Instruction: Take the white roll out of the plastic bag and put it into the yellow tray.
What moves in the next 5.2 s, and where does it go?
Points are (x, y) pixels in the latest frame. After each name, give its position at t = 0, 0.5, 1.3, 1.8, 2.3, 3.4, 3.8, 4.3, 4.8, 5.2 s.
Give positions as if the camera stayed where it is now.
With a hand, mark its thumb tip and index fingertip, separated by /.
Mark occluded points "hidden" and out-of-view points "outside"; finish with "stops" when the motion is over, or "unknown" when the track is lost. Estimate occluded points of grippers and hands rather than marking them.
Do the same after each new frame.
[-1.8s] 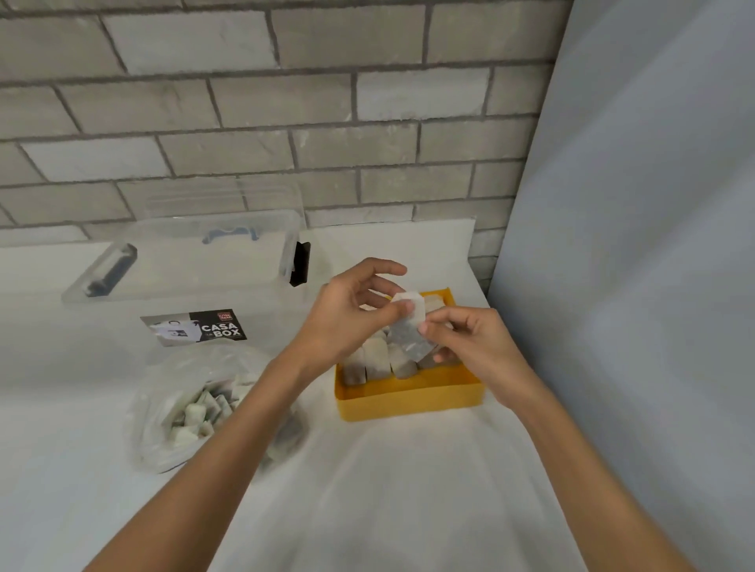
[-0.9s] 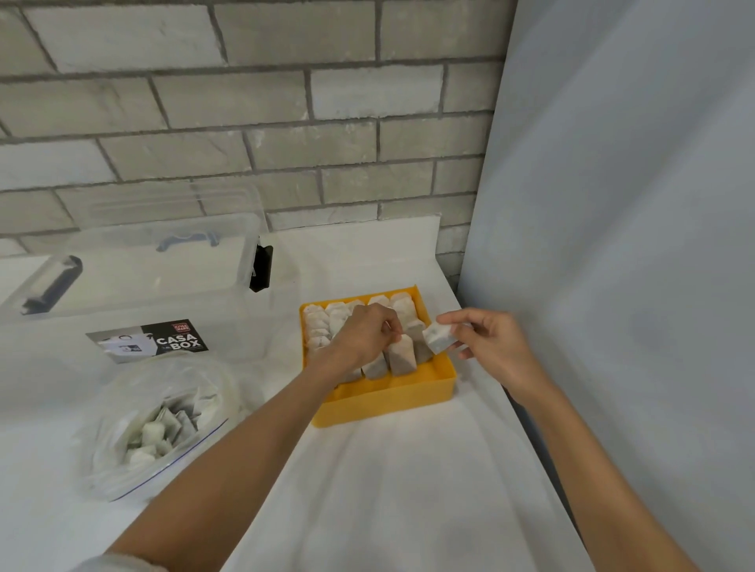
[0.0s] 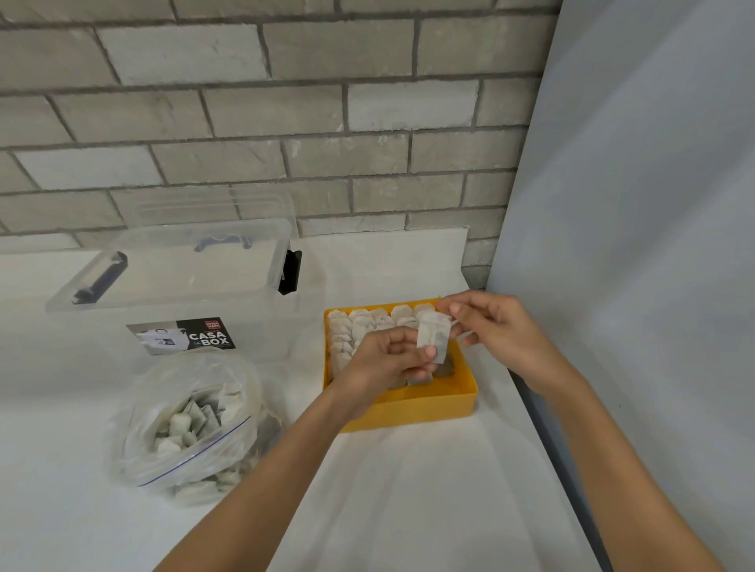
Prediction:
white roll sachet: hidden hidden hidden hidden (420, 364) (403, 366) stops
white roll sachet: (433, 335) (435, 339) (431, 352) (441, 360) (439, 362) (425, 363) stops
white roll sachet: hidden hidden hidden hidden hidden hidden (187, 416) (170, 384) (173, 376) (171, 375)
left hand: (436, 351)/(437, 346) (438, 360)/(436, 346) (430, 371)/(435, 354) (420, 373)/(416, 355) (414, 362)/(417, 346) (164, 406)/(181, 401) (177, 424)/(181, 421) (163, 390)/(167, 387) (156, 397)/(156, 378) (173, 396)/(181, 376)
right hand: (450, 305)/(435, 305) (444, 316)/(434, 316) (442, 329)/(426, 324) (443, 345)/(436, 342) (444, 339)/(432, 325) (199, 393)/(185, 400) (203, 407)/(187, 414) (196, 378)/(180, 386) (186, 373)/(171, 353) (193, 367)/(169, 347)

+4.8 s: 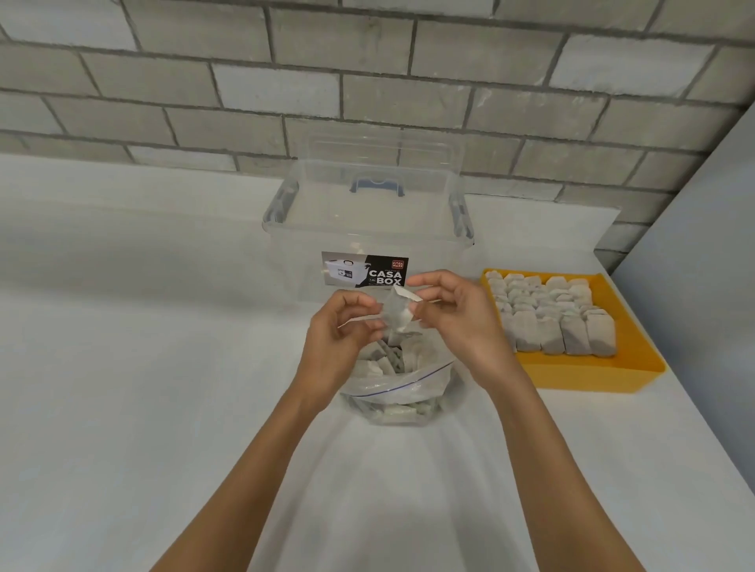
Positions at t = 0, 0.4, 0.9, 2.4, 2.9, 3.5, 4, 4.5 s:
white roll sachet: (396, 305) (404, 304) (486, 278) hidden hidden hidden hidden hidden
white roll sachet: hidden hidden hidden hidden (398, 328) (406, 280) (398, 278) (438, 263)
white roll sachet: hidden hidden hidden hidden hidden (423, 302) (435, 289) (438, 301)
left hand: (372, 322)/(376, 305) (403, 323)/(404, 307) (438, 306)/(440, 294) (367, 345)/(387, 341) (384, 327)/(388, 323) (400, 277)/(402, 271) (382, 268)/(398, 271) (425, 291)/(435, 266)
right hand: (411, 304)/(406, 283) (428, 300)/(413, 278) (501, 262)/(488, 263) (437, 315)/(423, 316) (424, 306)/(413, 298) (415, 309)/(413, 300) (435, 297)/(436, 290) (426, 306)/(417, 299)

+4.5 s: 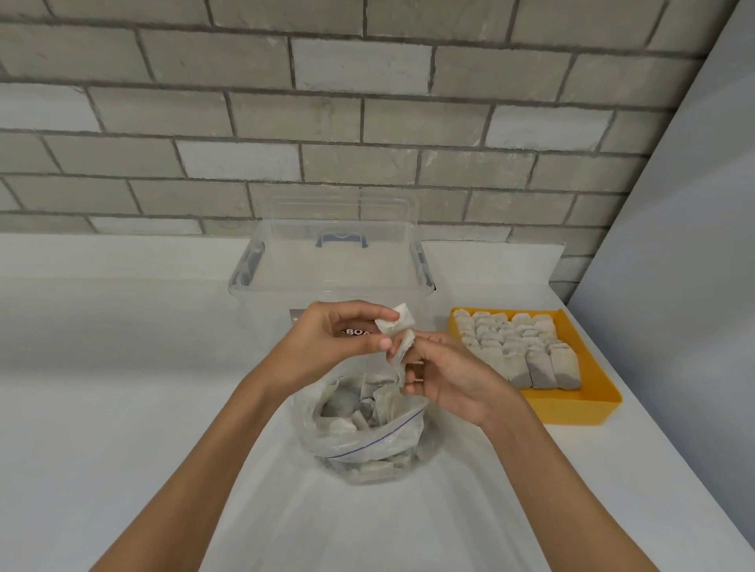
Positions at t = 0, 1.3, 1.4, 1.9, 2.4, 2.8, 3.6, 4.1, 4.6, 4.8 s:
white roll sachet: (395, 320) (490, 341) (506, 362) (501, 371) (495, 377) stops
white roll sachet: (402, 351) (519, 339) (528, 357) (526, 373) (526, 372) (529, 367) (521, 377) stops
white roll sachet: hidden hidden hidden hidden hidden hidden hidden hidden (364, 391) (370, 354)
left hand: (389, 344)/(396, 319) (489, 337)/(492, 331) (503, 358)/(506, 353) (487, 354)/(496, 355) (485, 358)/(493, 353) (461, 344)/(456, 316) (481, 338)/(478, 325) (338, 400)/(353, 400) (350, 378)/(346, 399) (358, 372)/(356, 371)
right hand: (392, 357)/(381, 352) (526, 322)/(515, 325) (535, 341)/(522, 342) (538, 358)/(524, 358) (535, 355)/(522, 354) (540, 351)/(525, 351) (519, 328)/(504, 327) (367, 395)/(361, 402) (380, 369)/(372, 369) (388, 349)/(390, 344)

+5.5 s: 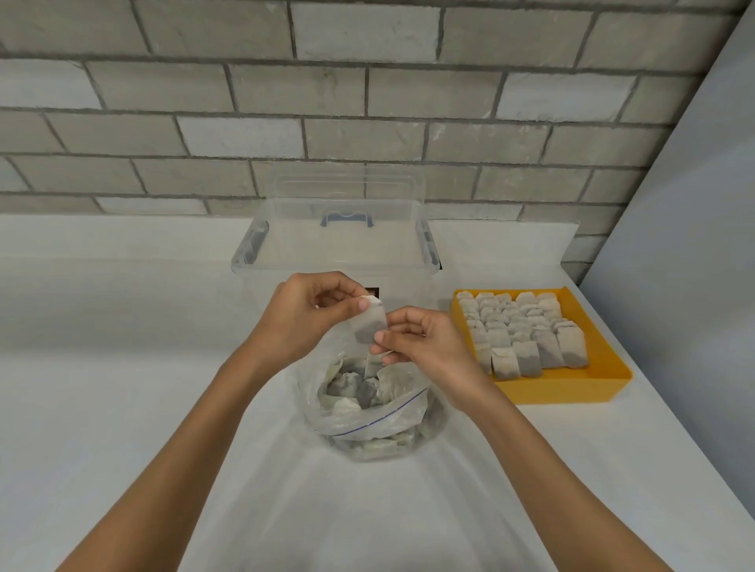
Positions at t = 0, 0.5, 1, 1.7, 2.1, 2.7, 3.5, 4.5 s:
white roll sachet: (368, 320) (326, 341) (343, 333) (549, 338) (555, 359) stops
white roll sachet: hidden hidden (397, 341) (591, 321) (603, 344) (586, 359) (584, 357) (580, 354)
left hand: (371, 301)/(372, 298) (327, 321)/(330, 322) (342, 316)/(347, 311) (549, 318)/(553, 316) (543, 336)/(548, 338) (542, 336)/(546, 337) (543, 333)/(543, 324) (357, 411)/(348, 385)
right hand: (375, 335)/(374, 327) (345, 405)/(352, 410) (406, 333)/(402, 334) (612, 310)/(594, 309) (607, 328)/(606, 329) (591, 336)/(572, 341) (597, 320)/(565, 315) (377, 380)/(364, 381)

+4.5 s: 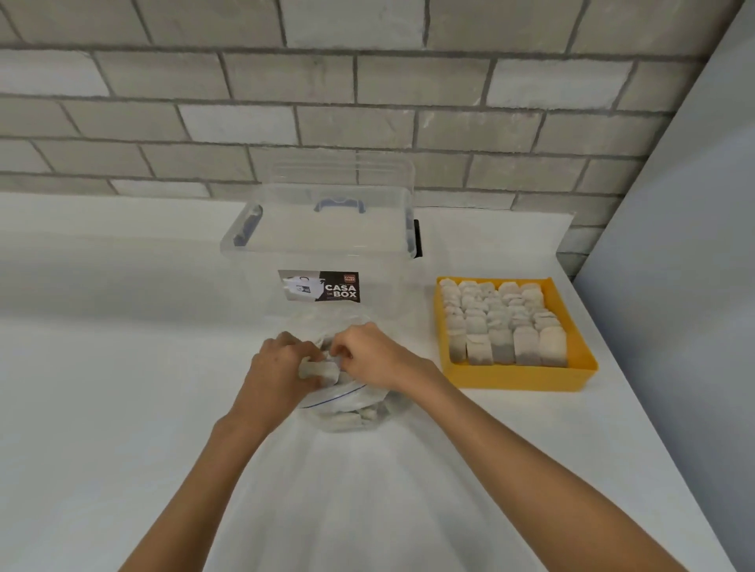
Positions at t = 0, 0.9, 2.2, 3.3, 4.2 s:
white roll sachet: (319, 370) (312, 324) (273, 325) (372, 306) (422, 289)
white roll sachet: hidden hidden hidden (393, 284) (466, 276)
left hand: (327, 385)/(321, 361) (316, 342)/(319, 342) (269, 303)/(272, 304) (376, 279)/(377, 285) (432, 275)/(441, 273)
right hand: (347, 359)/(337, 358) (310, 324)/(310, 304) (327, 345)/(325, 353) (406, 298)/(405, 293) (476, 256)/(465, 249)

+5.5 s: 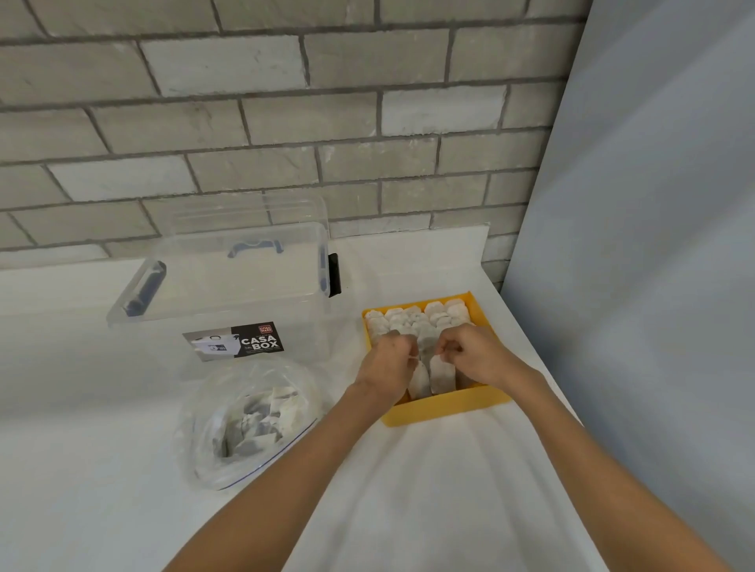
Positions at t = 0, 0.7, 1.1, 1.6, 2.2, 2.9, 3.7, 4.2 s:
white roll sachet: hidden hidden hidden (265, 439) (239, 399) (212, 380) (188, 404) (260, 359)
white roll sachet: hidden hidden hidden hidden hidden hidden (248, 424) (311, 337)
left hand: (409, 354)/(413, 349) (380, 335)/(388, 326) (264, 376)/(272, 370) (246, 441)/(243, 439) (234, 374)/(232, 370) (198, 367)/(200, 361) (176, 381)/(179, 374) (248, 338)/(256, 331)
right hand: (448, 350)/(436, 355) (447, 328)/(430, 327) (320, 353)/(299, 354) (282, 422)/(270, 428) (258, 409)/(250, 409) (236, 391)/(225, 383) (259, 406)/(244, 412) (315, 325)/(302, 326)

